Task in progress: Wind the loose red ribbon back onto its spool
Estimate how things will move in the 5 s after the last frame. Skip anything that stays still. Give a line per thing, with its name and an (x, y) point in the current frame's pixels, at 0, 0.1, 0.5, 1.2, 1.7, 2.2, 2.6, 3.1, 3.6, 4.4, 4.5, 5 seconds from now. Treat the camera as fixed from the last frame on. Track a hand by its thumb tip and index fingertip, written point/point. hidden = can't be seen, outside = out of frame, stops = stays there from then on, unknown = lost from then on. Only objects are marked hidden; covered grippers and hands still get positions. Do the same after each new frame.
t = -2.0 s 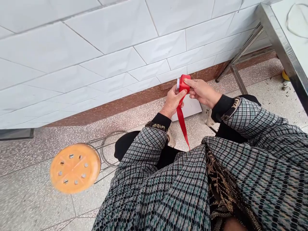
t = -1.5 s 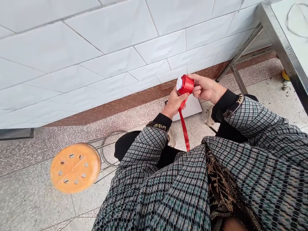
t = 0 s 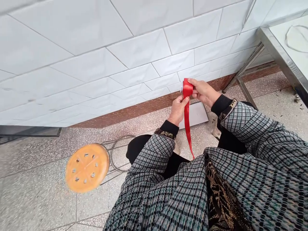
spool of red ribbon: (188, 88) (188, 88) (188, 89) (185, 90) (187, 98) stops
left hand: (191, 96)/(189, 98) (191, 96)/(189, 99) (190, 98)/(186, 98) (190, 97)/(185, 95) (192, 105)/(186, 100) (194, 103)/(188, 97) (191, 99)/(186, 99) (192, 100)/(188, 99) (193, 100)/(188, 99) (193, 100)/(188, 98) (194, 102)/(188, 96) (191, 100)/(187, 100)

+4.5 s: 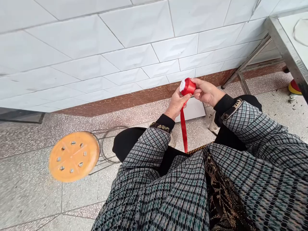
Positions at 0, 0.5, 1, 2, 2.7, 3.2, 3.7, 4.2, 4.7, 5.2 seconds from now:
left hand: (194, 92)/(188, 87) (191, 90)/(186, 91) (193, 92)/(186, 92) (196, 93)/(188, 93) (194, 91)/(187, 93) (191, 88)/(185, 93) (197, 94)/(188, 92) stops
right hand: (189, 80)/(190, 81) (186, 80)/(189, 85) (186, 79)/(190, 84) (188, 82)/(190, 84) (187, 82)/(191, 85) (183, 79)/(189, 85) (189, 79)/(192, 82) (186, 79)/(190, 84) (188, 80)/(191, 83) (189, 82)/(190, 84)

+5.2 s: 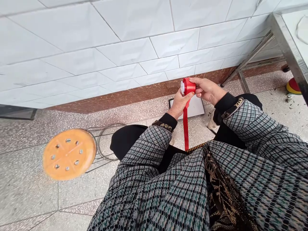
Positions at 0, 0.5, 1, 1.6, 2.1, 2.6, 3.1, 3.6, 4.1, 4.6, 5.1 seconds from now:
left hand: (196, 91)/(188, 91) (191, 87)/(186, 91) (192, 87)/(187, 91) (194, 88)/(188, 90) (191, 85)/(186, 92) (194, 88)/(188, 90) (190, 84)/(185, 94) (192, 86)/(188, 93) (192, 86)/(187, 92) (194, 88)/(193, 97) (193, 92)/(188, 92)

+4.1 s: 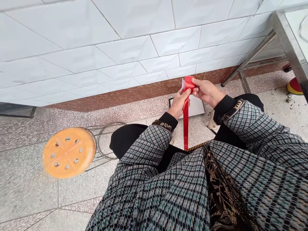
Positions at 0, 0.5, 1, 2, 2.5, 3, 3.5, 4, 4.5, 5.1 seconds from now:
left hand: (193, 86)/(188, 91) (194, 88)/(193, 96) (194, 91)/(189, 92) (195, 91)/(191, 88) (196, 90)/(191, 88) (196, 93)/(190, 84) (196, 94)/(191, 85) (193, 90)/(190, 88) (196, 93)/(192, 86) (195, 92)/(191, 87)

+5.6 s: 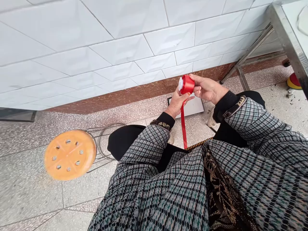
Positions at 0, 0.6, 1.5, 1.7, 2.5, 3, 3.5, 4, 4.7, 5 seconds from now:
spool of red ribbon: (187, 84) (187, 85) (189, 102) (189, 100) (183, 72) (186, 75) (186, 74) (188, 76) (184, 75) (187, 77)
left hand: (191, 91)/(187, 87) (193, 94)/(187, 81) (197, 109)/(190, 99) (195, 108)/(190, 96) (187, 78)/(184, 75) (190, 80)/(187, 76) (189, 79)/(187, 75) (189, 82)/(181, 73) (188, 81)/(186, 78) (189, 84)/(186, 76)
right hand: (184, 75)/(188, 80) (187, 77)/(189, 78) (191, 91)/(193, 96) (192, 90)/(194, 94) (183, 62)/(185, 69) (185, 62)/(186, 69) (186, 63)/(188, 68) (188, 68)/(189, 70) (182, 67)/(186, 74) (188, 68)/(189, 71)

